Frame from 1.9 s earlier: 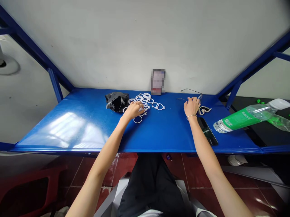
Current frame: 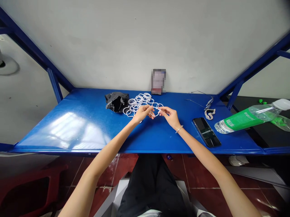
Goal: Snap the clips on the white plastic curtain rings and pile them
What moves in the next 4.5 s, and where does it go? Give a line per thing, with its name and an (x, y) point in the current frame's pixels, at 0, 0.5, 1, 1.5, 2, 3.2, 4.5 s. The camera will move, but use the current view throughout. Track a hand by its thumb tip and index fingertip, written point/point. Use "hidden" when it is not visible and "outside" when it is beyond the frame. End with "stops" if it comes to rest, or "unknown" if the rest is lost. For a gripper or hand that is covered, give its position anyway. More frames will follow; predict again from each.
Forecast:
left hand: (155, 105)/(154, 111) (159, 115)/(157, 104) (160, 116)/(155, 110) (160, 117)/(156, 110) (160, 116)/(156, 110) (159, 116)/(157, 105) (160, 116)/(160, 105)

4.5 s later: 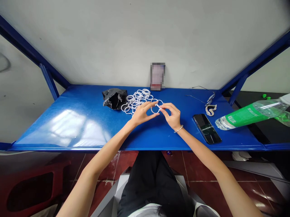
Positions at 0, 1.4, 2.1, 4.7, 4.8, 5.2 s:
pile of white curtain rings: (137, 100) (137, 100) (137, 100) (124, 108) stops
black plastic bag: (115, 98) (115, 98) (115, 98) (105, 100) stops
left hand: (159, 113)/(159, 102) (162, 116)/(160, 106) (161, 114)/(162, 105) (143, 97)/(141, 92) (145, 97)/(144, 92) (157, 109)/(156, 103)

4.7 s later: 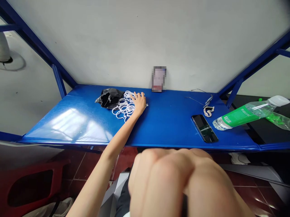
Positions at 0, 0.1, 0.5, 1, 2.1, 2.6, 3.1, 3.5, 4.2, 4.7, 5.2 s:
left hand: (145, 97)/(143, 93) (146, 97)/(146, 92) (158, 108)/(157, 103) (157, 110)/(157, 105) (158, 111)/(158, 104) (157, 111)/(158, 104) (158, 112)/(158, 105) (158, 111)/(159, 105) (158, 111)/(161, 108) stops

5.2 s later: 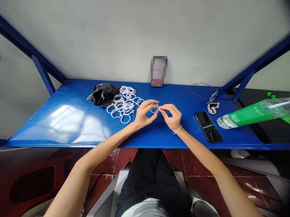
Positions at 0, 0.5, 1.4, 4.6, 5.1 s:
white plastic curtain ring: (155, 109) (156, 108) (156, 109) (158, 92) (158, 92)
left hand: (157, 110)/(159, 108) (158, 110)/(159, 109) (159, 111)/(159, 110) (153, 101)/(153, 93) (153, 102)/(154, 93)

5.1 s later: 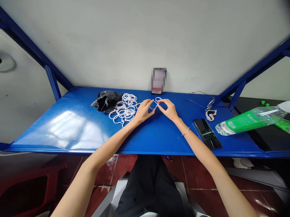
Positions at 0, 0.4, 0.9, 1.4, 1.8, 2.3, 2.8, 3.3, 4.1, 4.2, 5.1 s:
white plastic curtain ring: (153, 105) (153, 106) (154, 108) (155, 109) (154, 109) (155, 109) (154, 107) (169, 102) (165, 102) stops
left hand: (154, 109)/(154, 100) (155, 110)/(155, 99) (155, 110)/(156, 103) (157, 111)/(156, 103) (157, 111)/(156, 104) (157, 111)/(156, 104) (155, 111)/(155, 102) (146, 107)/(142, 107) (152, 111)/(152, 111) (153, 111)/(153, 111) (157, 109)/(157, 105)
right hand: (158, 106)/(157, 103) (158, 106)/(158, 107) (159, 107)/(159, 109) (160, 108)/(160, 109) (160, 108)/(160, 110) (160, 108)/(160, 110) (159, 108)/(160, 109) (170, 103)/(172, 104) (161, 107)/(161, 104) (158, 110)/(157, 106) (155, 111)/(155, 111)

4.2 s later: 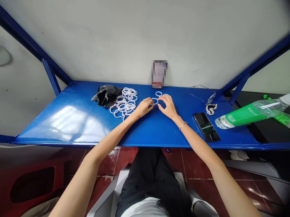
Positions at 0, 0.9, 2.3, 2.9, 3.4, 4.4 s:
left hand: (153, 105)/(153, 105) (158, 102)/(158, 99) (159, 107)/(157, 98) (158, 106)/(157, 99) stops

